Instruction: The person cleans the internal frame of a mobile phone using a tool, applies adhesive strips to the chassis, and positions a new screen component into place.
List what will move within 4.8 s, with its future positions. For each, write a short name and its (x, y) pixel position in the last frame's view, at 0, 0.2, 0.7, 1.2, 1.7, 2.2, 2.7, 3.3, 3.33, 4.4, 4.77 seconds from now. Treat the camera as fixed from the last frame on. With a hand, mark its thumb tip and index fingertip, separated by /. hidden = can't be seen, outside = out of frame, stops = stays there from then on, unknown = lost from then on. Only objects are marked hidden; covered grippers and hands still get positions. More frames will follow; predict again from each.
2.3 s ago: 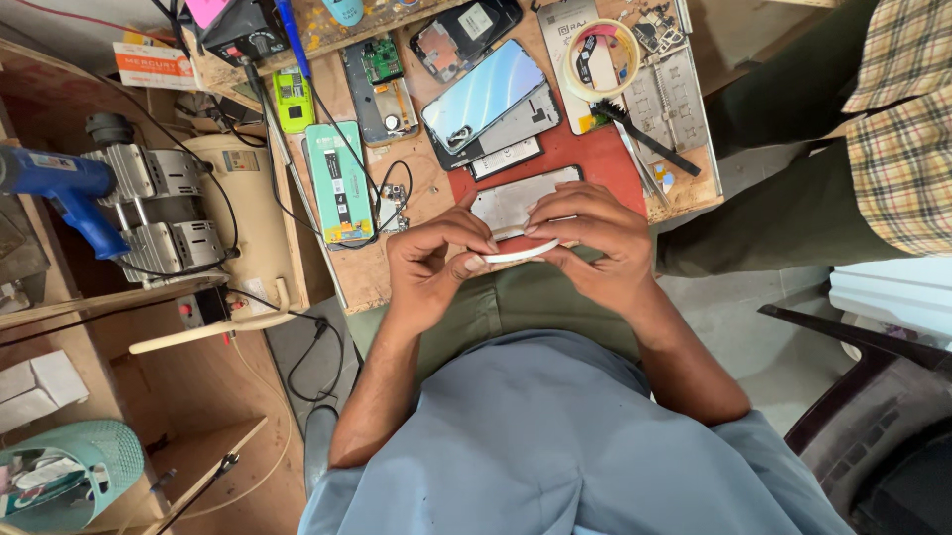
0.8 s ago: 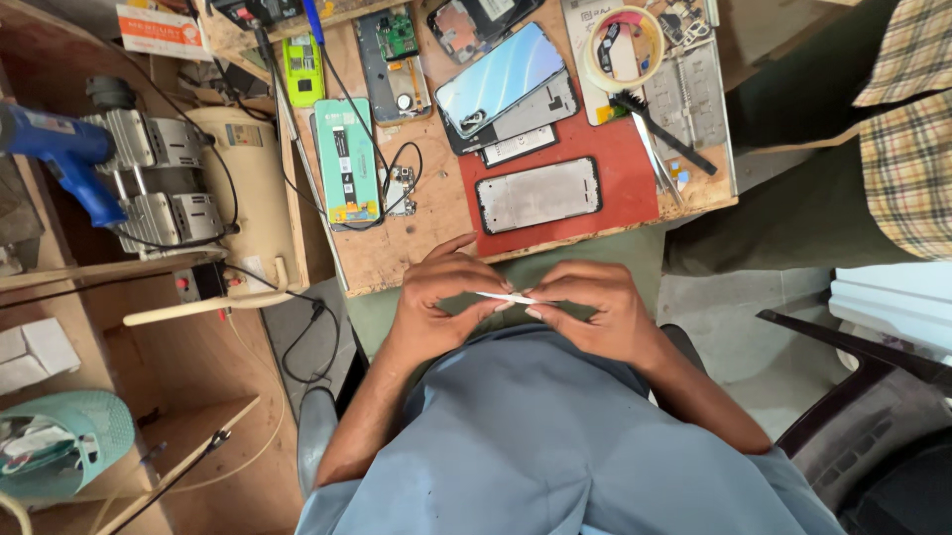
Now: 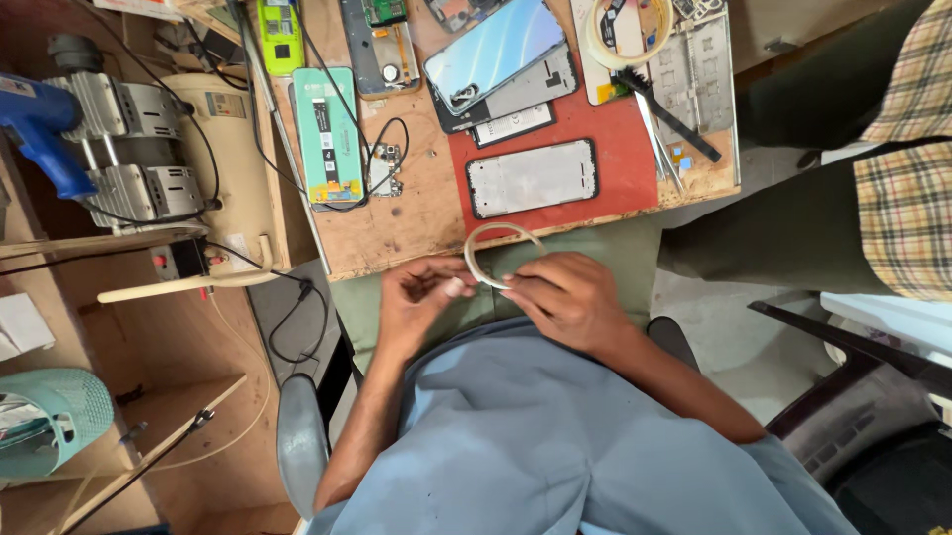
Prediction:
thin white adhesive tape roll: (504, 257) (491, 248) (503, 283) (509, 264) (516, 211) (516, 213) (515, 212) hidden hidden hidden hidden
left hand: (458, 280)/(462, 266) (471, 275)/(471, 268) (480, 293)/(485, 280) (468, 278)/(468, 269) (470, 273)/(462, 213) (475, 273)/(466, 214) (475, 273)/(466, 213) (477, 267)/(473, 210) (478, 267)/(473, 210) (453, 274)/(462, 206) (456, 275)/(474, 209)
right hand: (506, 296)/(511, 284) (493, 297)/(496, 276) (504, 287)/(498, 270) (515, 267)/(516, 257) (502, 211)/(503, 204) (498, 213)/(505, 208) (497, 213)/(504, 210) stops

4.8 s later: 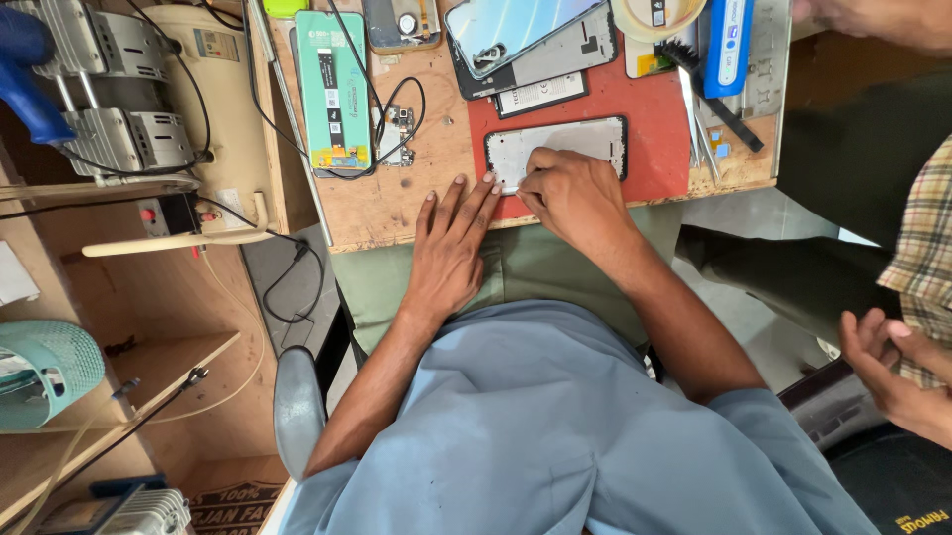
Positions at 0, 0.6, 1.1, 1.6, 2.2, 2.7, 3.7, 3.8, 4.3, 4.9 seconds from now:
thin white adhesive tape roll: hidden hidden hidden (568, 200) (574, 207) (574, 206) (576, 207) (576, 206) (636, 200) (635, 203)
left hand: (469, 255)/(495, 185) (470, 252)/(495, 186) (473, 249)/(496, 186) (478, 245)/(501, 187) (480, 241)/(496, 189) (480, 244)/(499, 187) (518, 239)/(520, 199) (516, 233)/(520, 185) stops
right hand: (522, 194)/(527, 196) (523, 194)/(531, 200) (522, 195)/(530, 199) (557, 197)/(541, 189) (568, 195)/(542, 188) (564, 195)/(544, 190) (561, 197)/(547, 187) (566, 197)/(543, 187) (633, 187)/(598, 181) (631, 192)/(596, 181)

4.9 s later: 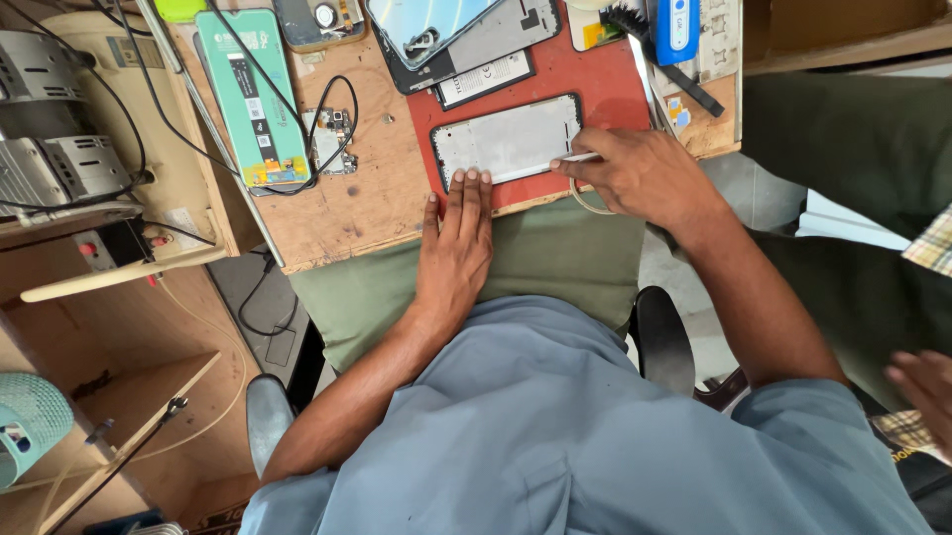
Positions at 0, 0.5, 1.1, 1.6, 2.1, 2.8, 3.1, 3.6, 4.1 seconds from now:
thin white adhesive tape roll: (599, 184) (599, 186) (601, 181) (627, 172) (624, 176) (631, 167) (631, 167) (572, 172) (588, 170)
left hand: (478, 229)/(481, 175) (478, 230)/(481, 175) (532, 213)/(535, 171) (523, 207)/(542, 152) (521, 199)/(563, 147) (524, 192)/(565, 143) (505, 211)/(556, 150) (511, 219)/(553, 160) (452, 224)/(484, 179)
right hand: (595, 172)/(557, 164) (593, 177)/(557, 167) (601, 177)/(565, 167) (627, 161)/(596, 155) (627, 166)/(598, 158) (689, 117)/(683, 94) (703, 128)/(706, 106) (567, 182)/(560, 163) (564, 181)/(554, 169)

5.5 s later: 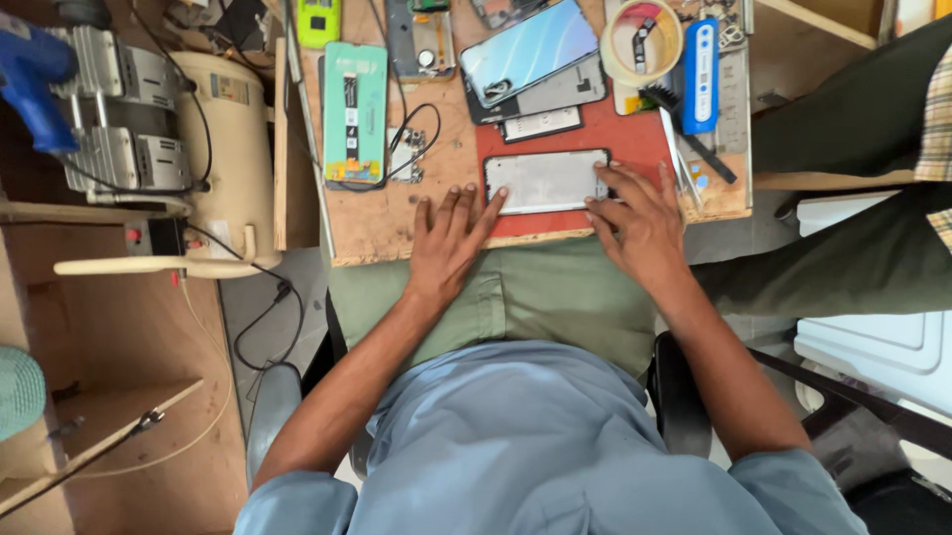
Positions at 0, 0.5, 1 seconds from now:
left hand: (474, 229)/(501, 189) (479, 233)/(507, 197) (426, 237)/(442, 200)

